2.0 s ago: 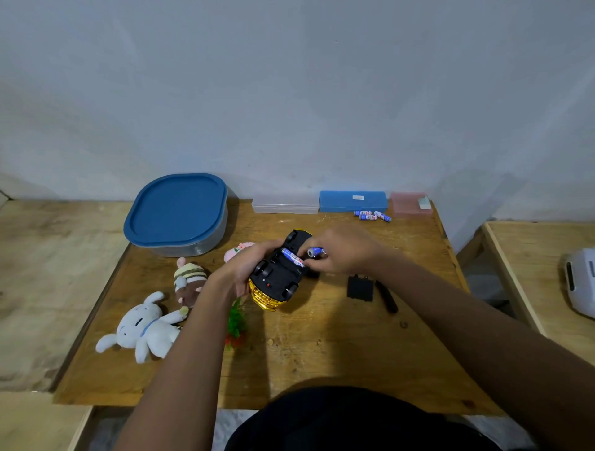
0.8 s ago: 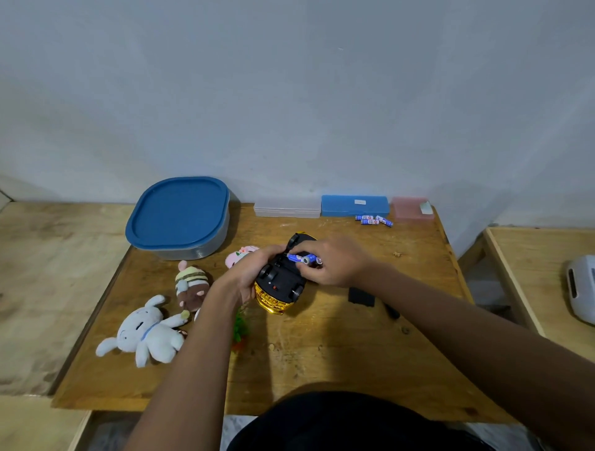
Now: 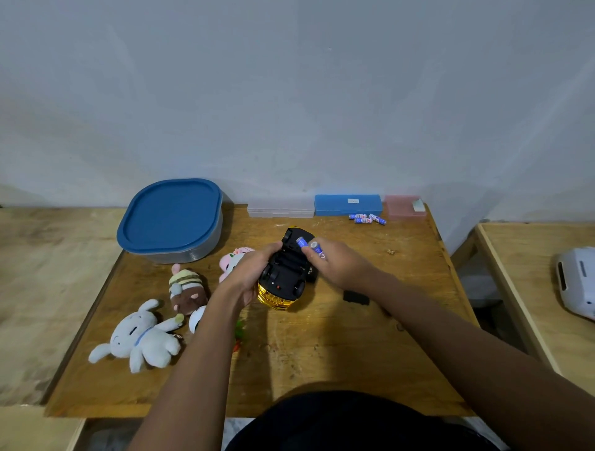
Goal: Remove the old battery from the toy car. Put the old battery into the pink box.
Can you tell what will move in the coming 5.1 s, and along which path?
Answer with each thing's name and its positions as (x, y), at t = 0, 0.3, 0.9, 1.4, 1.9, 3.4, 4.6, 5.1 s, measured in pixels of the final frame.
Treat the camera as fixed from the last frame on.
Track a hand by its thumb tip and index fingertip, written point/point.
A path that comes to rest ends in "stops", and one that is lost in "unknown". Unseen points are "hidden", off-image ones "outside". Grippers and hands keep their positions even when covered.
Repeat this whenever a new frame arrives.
black and gold toy car: (286, 269) (289, 268) (319, 304) (313, 298) (315, 299) hidden hidden hidden
bunch of blue and white batteries: (311, 246) (326, 259) (361, 273) (375, 278) (383, 284) hidden (429, 195) (402, 208)
pink translucent box: (404, 206) (404, 206) (404, 206) (404, 206) (404, 206) (407, 199) (415, 195) (406, 202)
left hand: (282, 244)/(291, 255) (282, 245)/(294, 254) (313, 286)/(316, 302) (303, 277)/(309, 292) (300, 269)/(295, 270) (406, 213)/(385, 197) (401, 188)/(398, 188) (401, 180)/(400, 183)
right hand: (303, 249)/(308, 256) (322, 248)/(315, 251) (346, 264)/(350, 285) (358, 273)/(359, 286) (364, 273)/(364, 289) (410, 217)/(412, 212) (416, 190)/(418, 191) (396, 207)/(397, 200)

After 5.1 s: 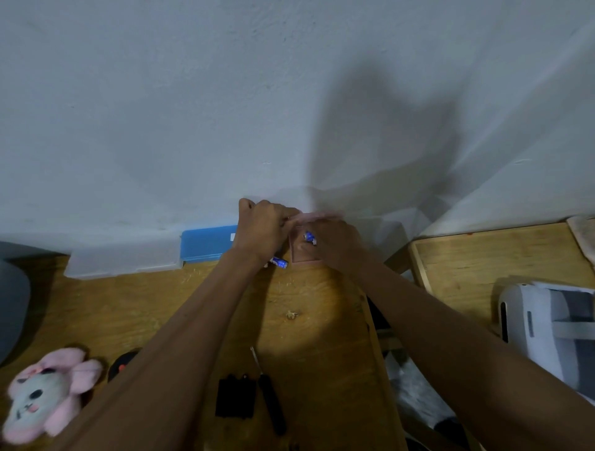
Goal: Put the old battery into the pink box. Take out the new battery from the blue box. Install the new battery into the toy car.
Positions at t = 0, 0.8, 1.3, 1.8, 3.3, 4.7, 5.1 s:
black and gold toy car: hidden hidden hidden hidden (167, 438) (177, 410) (178, 412)
blue and white AA battery: (244, 263) (244, 263) (244, 263) hidden (239, 274) (173, 425) outside
blue and white AA battery: hidden hidden hidden hidden hidden (196, 417) (175, 436)
left hand: (299, 209)/(301, 208) (304, 246)/(302, 233) (303, 258)/(302, 247) (285, 246)/(279, 230) (224, 251)/(229, 235) outside/(149, 446) outside/(147, 436)
right hand: (301, 238)/(306, 223) (329, 244)/(326, 230) (321, 260)/(325, 238) (324, 247)/(324, 231) (249, 282)/(247, 268) (183, 414)/(194, 442) (165, 431)/outside

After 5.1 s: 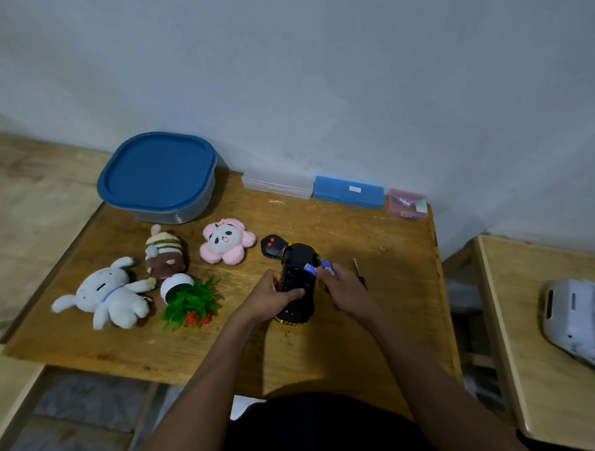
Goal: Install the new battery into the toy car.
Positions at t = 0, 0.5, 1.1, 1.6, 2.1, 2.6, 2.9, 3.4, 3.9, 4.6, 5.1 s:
black and gold toy car: (297, 283) (300, 273) (302, 270) (298, 267) (291, 264) (288, 260) (288, 261) (286, 261) (285, 260) (290, 262) (284, 254)
blue and white AA battery: (311, 269) (301, 265) (301, 261) (298, 256) (290, 254) (286, 251) (284, 251) (282, 252) (279, 253) (289, 256) (283, 249)
blue and white AA battery: (327, 267) (316, 254) (321, 251) (323, 259) (310, 264) (306, 257) (286, 255) (276, 262) (281, 261) (291, 264) (284, 256)
left hand: (304, 289)/(287, 281) (304, 279)/(290, 269) (308, 272)/(294, 263) (304, 268)/(292, 260) (298, 266)/(284, 256) (291, 270)/(277, 258) (295, 273)/(280, 257) (291, 272)/(278, 256) (292, 273)/(276, 256) (292, 278)/(279, 259) (286, 268)/(275, 249)
right hand: (318, 265)/(323, 281) (309, 256)/(312, 255) (315, 249)/(316, 261) (314, 257)/(314, 266) (304, 263)/(302, 252) (307, 254)/(304, 253) (284, 259)/(287, 255) (267, 264)/(266, 256) (272, 261)/(279, 259) (273, 265)/(310, 243) (300, 258)/(300, 242)

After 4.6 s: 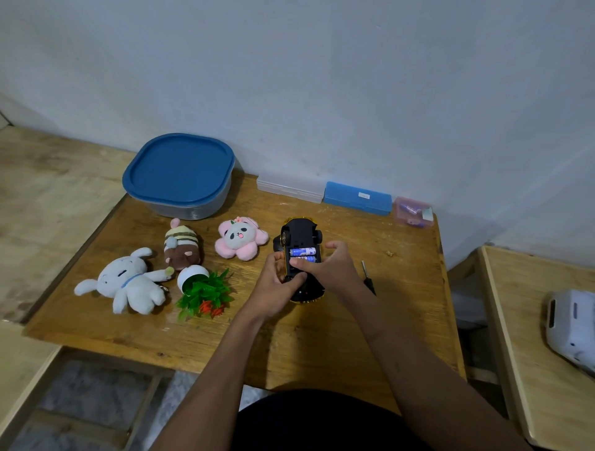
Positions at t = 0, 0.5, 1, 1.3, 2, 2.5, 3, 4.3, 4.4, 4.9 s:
blue and white AA battery: hidden hidden hidden (340, 274) (344, 281) (329, 254) (316, 258) (299, 269) stops
left hand: (305, 272)/(292, 255) (300, 263)/(290, 245) (303, 258)/(293, 241) (299, 262)/(289, 248) (300, 266)/(287, 251) (310, 272)/(299, 257) (310, 269)/(299, 257) (292, 273)/(288, 259) stops
right hand: (288, 259)/(322, 242) (314, 253)/(314, 239) (330, 247)/(317, 235) (340, 270)/(346, 249) (340, 276)/(336, 260) (332, 242)/(332, 233) (320, 250)/(322, 246) (349, 257)/(344, 255) (347, 271)/(352, 258) (341, 290)/(347, 270)

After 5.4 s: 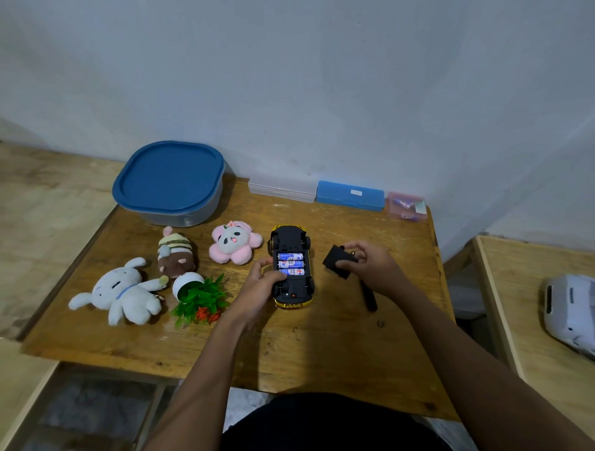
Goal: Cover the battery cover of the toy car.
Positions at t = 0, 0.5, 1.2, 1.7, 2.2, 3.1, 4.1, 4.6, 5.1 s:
black and gold toy car: (291, 266) (294, 267) (298, 270) stops
black battery cover: (339, 261) (298, 260) (297, 265) (301, 267) (302, 266) (304, 261) (302, 269) stops
left hand: (284, 275)/(280, 261) (267, 254)/(294, 262) (275, 255)/(290, 258) (281, 257)/(291, 261) stops
right hand: (338, 262)/(342, 247) (300, 260)/(297, 241) (296, 258)/(293, 245) (301, 257)/(296, 250) (306, 256)/(300, 249) (310, 250)/(303, 243) (305, 258)/(300, 249) (306, 256)/(301, 246) (305, 259)/(305, 245)

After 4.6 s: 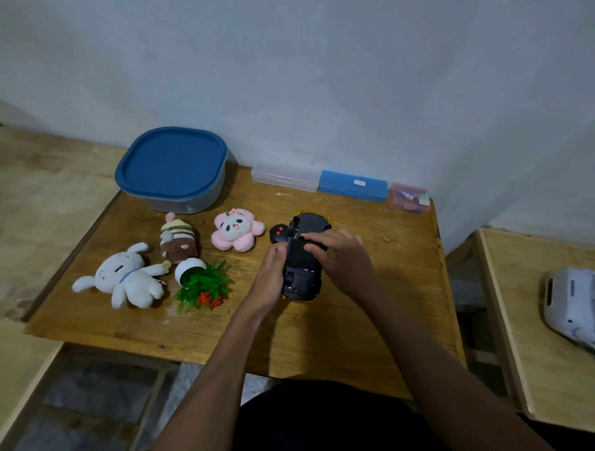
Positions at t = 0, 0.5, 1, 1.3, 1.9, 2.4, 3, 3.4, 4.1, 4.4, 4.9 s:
black and gold toy car: (304, 258) (304, 256) (306, 258) (306, 259) (304, 265) (299, 252) (297, 245) (295, 239) (303, 244) (299, 246) (297, 247)
black battery cover: (303, 254) (303, 251) (306, 256) (306, 256) (305, 259) (301, 248) (299, 241) (299, 235) (307, 240) (334, 231) (327, 269)
left hand: (282, 244)/(295, 245) (284, 243)/(294, 244) (290, 246)/(294, 249) (288, 247)/(293, 249) (291, 250)/(295, 256) (286, 240)/(288, 246) (285, 236)/(283, 239) (287, 233)/(282, 232) (300, 239)/(292, 235) (292, 241)/(286, 238) (294, 244)/(288, 238)
right hand: (308, 243)/(304, 233) (307, 246)/(308, 232) (308, 251)/(313, 233) (308, 250)/(310, 236) (312, 251)/(311, 240) (302, 278)/(301, 277) (304, 272)/(304, 277) (328, 249)/(321, 247) (313, 245)/(316, 243) (341, 238)/(336, 239) (335, 248)/(339, 246)

